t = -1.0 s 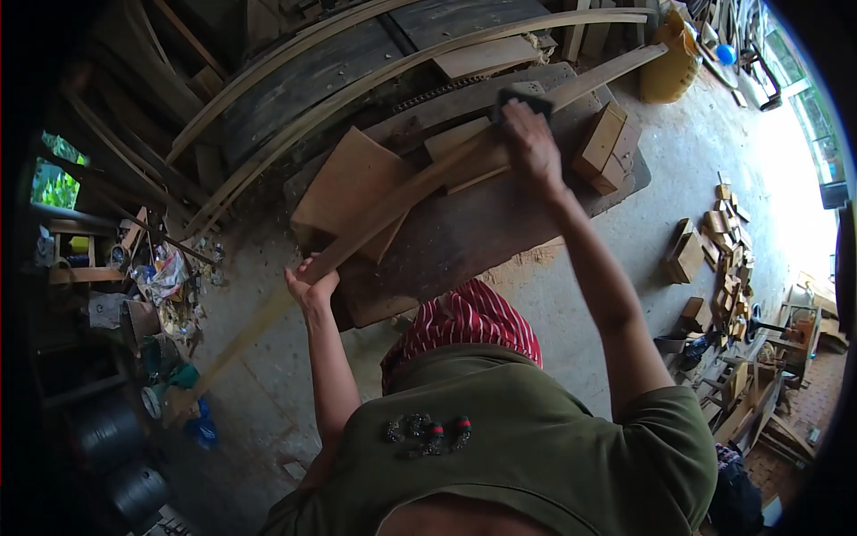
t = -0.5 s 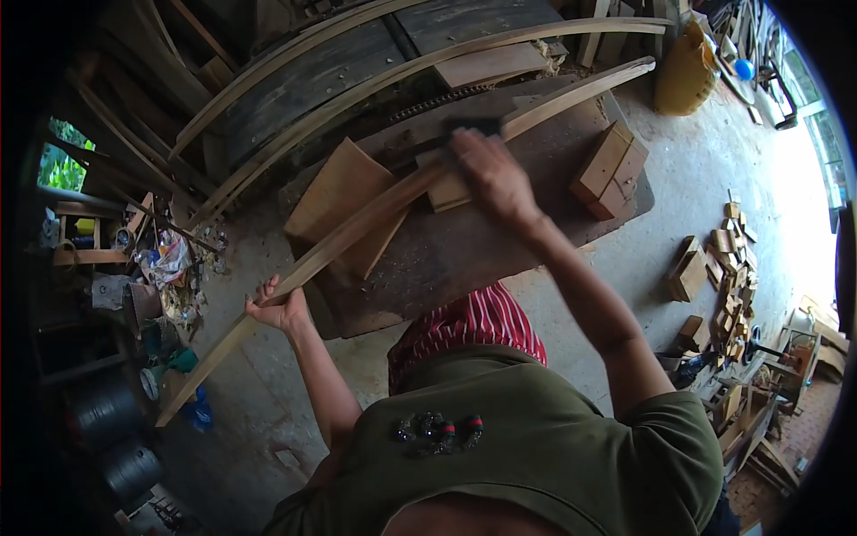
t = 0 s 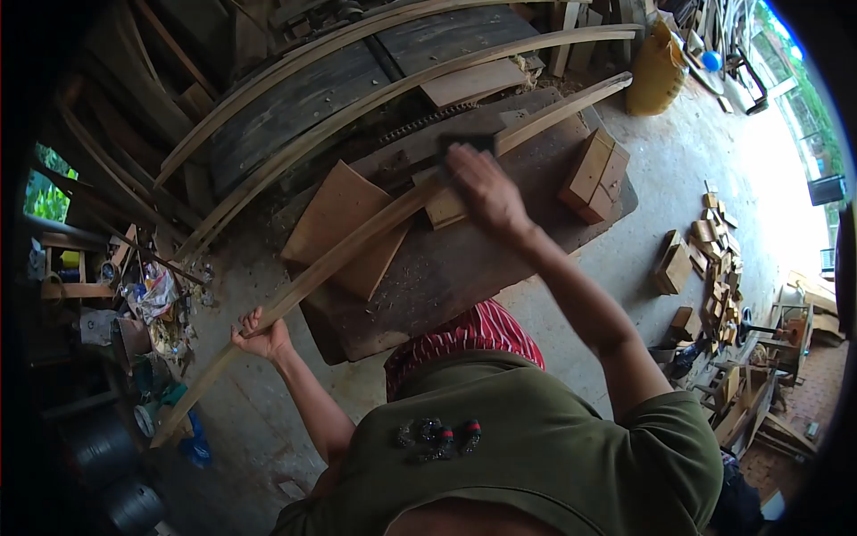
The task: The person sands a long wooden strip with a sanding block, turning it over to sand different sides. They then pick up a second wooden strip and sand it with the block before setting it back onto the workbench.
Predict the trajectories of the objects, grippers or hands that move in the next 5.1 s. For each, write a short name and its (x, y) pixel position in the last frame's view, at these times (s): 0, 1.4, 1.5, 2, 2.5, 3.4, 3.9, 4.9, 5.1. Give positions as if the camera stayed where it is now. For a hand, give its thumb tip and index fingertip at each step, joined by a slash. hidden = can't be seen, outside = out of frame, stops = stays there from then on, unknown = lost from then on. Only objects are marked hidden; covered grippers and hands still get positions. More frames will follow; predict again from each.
long wooden strip: (386, 218) (416, 207) (415, 209) (407, 206) (398, 211) (415, 192) (419, 192) (421, 201) (417, 205)
black sanding block: (466, 147) (582, 89) (607, 80) (594, 70) (572, 68) (509, 93) (569, 58) (609, 47) (623, 51)
left hand: (230, 321)/(243, 328) (218, 339)/(231, 351) (218, 339)/(232, 352) (237, 333)/(248, 324) (254, 324)/(258, 322) (260, 324)/(265, 322) (252, 326)/(261, 325) (253, 335)/(262, 333) (246, 337)/(253, 338)
right hand: (468, 185)/(452, 158) (575, 99)/(568, 90) (596, 88)/(592, 78) (582, 85)/(577, 67) (559, 90)/(557, 66) (520, 128)/(500, 101) (568, 82)/(558, 61) (608, 62)/(604, 45) (607, 57)/(611, 44)

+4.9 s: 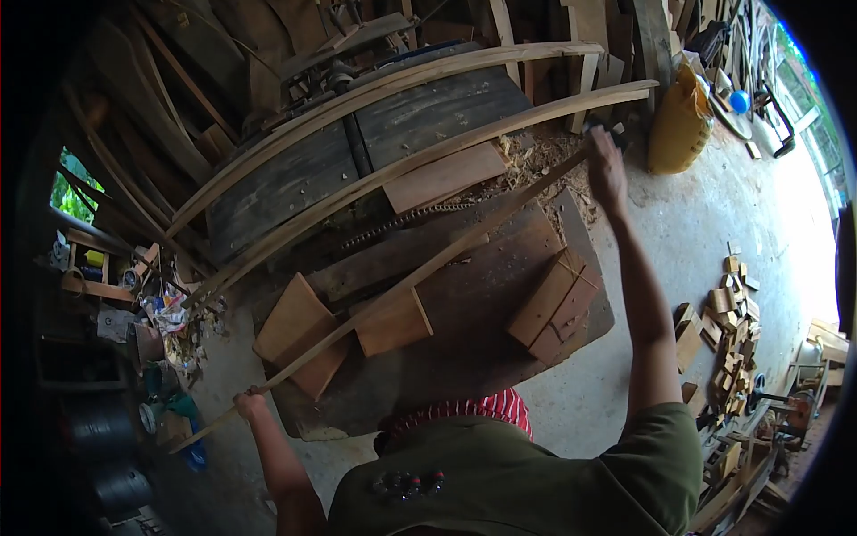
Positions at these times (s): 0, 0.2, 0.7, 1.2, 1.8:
long wooden strip: (396, 291) (396, 291) (389, 295) (373, 310) (353, 328)
black sanding block: (599, 131) (622, 130) (611, 133) (497, 207) (418, 278)
left hand: (236, 396)/(243, 396) (232, 394)/(238, 396) (228, 394)/(235, 392) (253, 371)/(264, 375) (264, 370)/(273, 377)
right hand: (595, 152)/(593, 128) (601, 139)/(607, 120) (602, 146)/(602, 125) (499, 239)/(483, 206) (422, 312)/(405, 278)

